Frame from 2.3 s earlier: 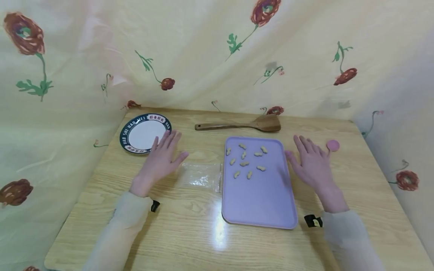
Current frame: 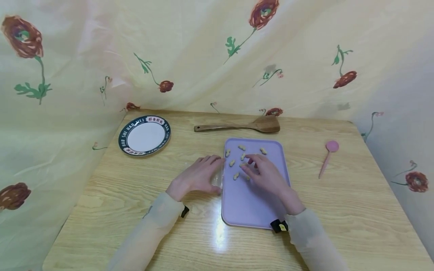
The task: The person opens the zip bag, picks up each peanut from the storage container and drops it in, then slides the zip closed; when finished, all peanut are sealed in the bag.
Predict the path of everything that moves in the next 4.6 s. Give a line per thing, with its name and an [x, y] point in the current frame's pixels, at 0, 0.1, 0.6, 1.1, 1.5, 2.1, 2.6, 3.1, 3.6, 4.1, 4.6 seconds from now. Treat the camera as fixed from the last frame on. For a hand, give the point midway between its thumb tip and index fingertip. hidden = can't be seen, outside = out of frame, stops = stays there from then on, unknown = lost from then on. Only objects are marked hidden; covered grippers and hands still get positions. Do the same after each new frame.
clear plastic zip bag: [216, 178] [216, 177] [222, 170] [228, 166] [228, 166] [227, 168] [221, 166] stops
left hand: [232, 175] [233, 173] [239, 166] [243, 164] unknown
right hand: [251, 162] [249, 162] [243, 162] [241, 162] [241, 162] [240, 164] [239, 165] [237, 166] [236, 168] stops

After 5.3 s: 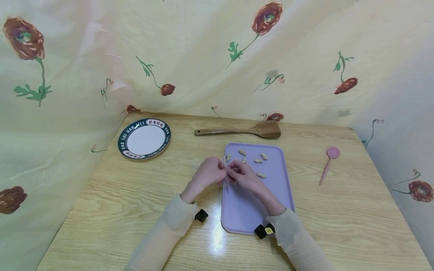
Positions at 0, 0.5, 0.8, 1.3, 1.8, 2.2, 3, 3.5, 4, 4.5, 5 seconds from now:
left hand: [231, 174] [229, 174] [230, 173] [230, 174] [226, 172] [228, 170] [223, 174] [221, 176] [220, 177] [222, 176] [224, 164]

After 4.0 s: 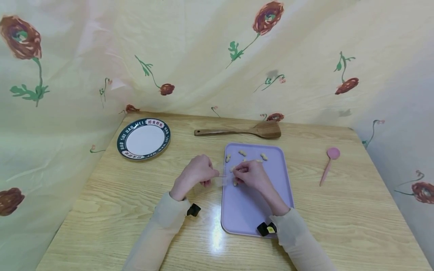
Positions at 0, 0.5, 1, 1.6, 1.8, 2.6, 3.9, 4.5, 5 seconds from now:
left hand: [220, 177] [222, 177] [224, 164] [234, 176] [234, 175] [232, 175] [229, 179] stops
right hand: [241, 172] [240, 174] [239, 174] [239, 173] [239, 173] [238, 175] [273, 156] stops

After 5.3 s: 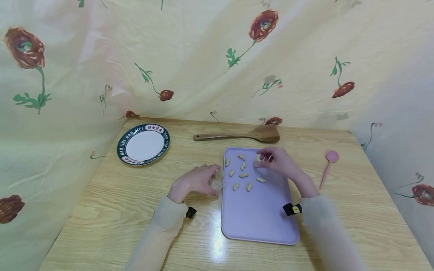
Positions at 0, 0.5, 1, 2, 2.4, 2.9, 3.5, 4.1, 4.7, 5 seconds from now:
peanut in shell: [258, 158] [233, 169] [224, 178] hidden hidden hidden hidden hidden hidden hidden
peanut in shell: [256, 166] [256, 166] [256, 166] [256, 166] [256, 166] [257, 166] [257, 166] [257, 166] [253, 164] [240, 169]
right hand: [265, 159] [239, 171] [230, 180] [229, 181] [234, 177] [258, 162] [264, 168] [263, 168] [259, 167] [247, 172]

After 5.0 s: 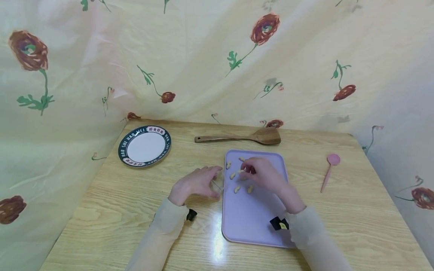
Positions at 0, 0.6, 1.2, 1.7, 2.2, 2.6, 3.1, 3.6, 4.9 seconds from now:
peanut in shell: [241, 171] [226, 181] hidden hidden hidden hidden hidden hidden hidden
peanut in shell: hidden hidden hidden hidden hidden [261, 181] [261, 182] [261, 182] [231, 179]
right hand: [248, 174] [234, 183] [233, 182] [237, 181] [260, 175] [268, 183] [268, 185] [268, 184] [238, 181]

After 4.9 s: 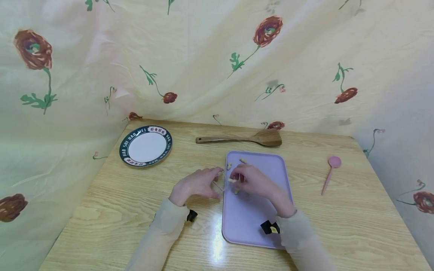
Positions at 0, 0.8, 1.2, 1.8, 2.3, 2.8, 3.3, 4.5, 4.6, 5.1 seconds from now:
peanut in shell: [251, 191] [251, 191] [251, 191] [251, 191] [251, 190] [250, 190] [251, 190] [232, 177] [229, 178] hidden
right hand: [239, 183] [234, 184] [234, 184] [247, 177] [257, 188] [256, 192] [257, 193] [238, 179] [235, 180] [231, 182]

